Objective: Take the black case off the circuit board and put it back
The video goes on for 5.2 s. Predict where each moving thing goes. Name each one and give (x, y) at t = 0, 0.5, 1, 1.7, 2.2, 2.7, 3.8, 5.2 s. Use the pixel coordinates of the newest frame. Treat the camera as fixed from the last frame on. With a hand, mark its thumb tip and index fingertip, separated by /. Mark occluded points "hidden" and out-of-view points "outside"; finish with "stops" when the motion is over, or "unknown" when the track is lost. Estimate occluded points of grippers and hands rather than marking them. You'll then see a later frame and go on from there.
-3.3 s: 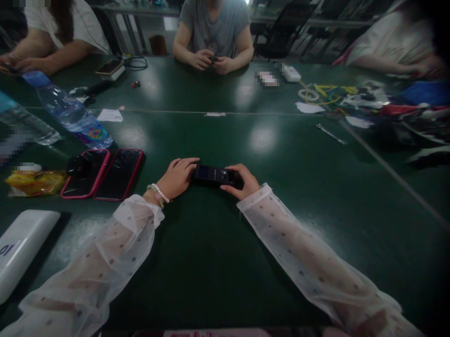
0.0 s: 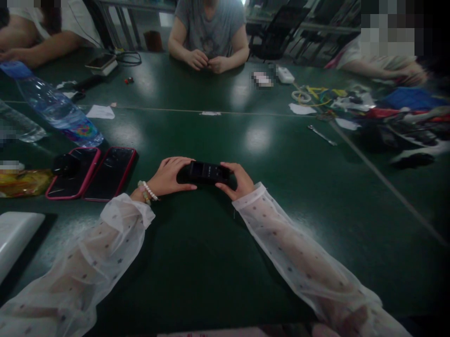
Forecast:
black plastic case: (211, 173) (210, 174) (210, 174) (212, 174) (244, 154) (243, 157) (221, 160) (211, 170)
right hand: (216, 185)/(220, 164) (215, 187)/(217, 162) (214, 186)/(216, 164) (217, 184)/(220, 165) (239, 165)/(255, 154) (240, 168)/(257, 151) (230, 173)/(236, 155) (220, 183)/(224, 162)

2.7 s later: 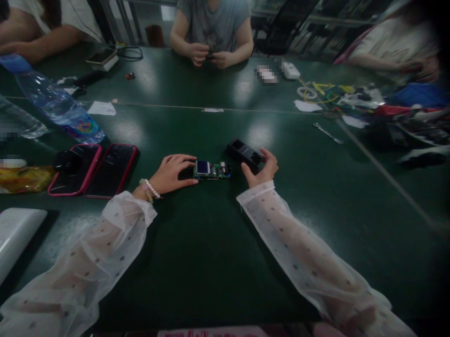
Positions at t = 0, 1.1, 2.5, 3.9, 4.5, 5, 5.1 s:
black plastic case: (246, 155) (224, 158) (214, 168) (207, 167) stops
left hand: (198, 182)/(196, 168) (198, 183)/(197, 168) (198, 183)/(196, 164) (196, 179)/(192, 160) stops
right hand: (243, 166)/(261, 149) (233, 171)/(240, 153) (223, 181)/(227, 160) (216, 179)/(219, 159) stops

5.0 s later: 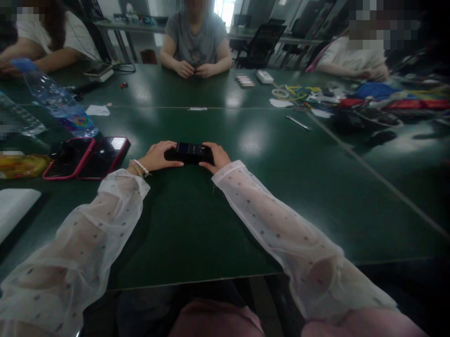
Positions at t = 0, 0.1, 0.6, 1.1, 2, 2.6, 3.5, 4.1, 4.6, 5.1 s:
black plastic case: (191, 153) (192, 153) (192, 154) (196, 153) (219, 145) (217, 143) (197, 150) (192, 155) stops
right hand: (202, 164)/(201, 145) (202, 164)/(201, 145) (202, 164)/(201, 145) (203, 163)/(205, 145) (220, 152)/(229, 139) (220, 155)/(227, 139) (203, 161)/(208, 140) (200, 165)/(203, 143) (199, 165)/(200, 147) (200, 165)/(201, 147)

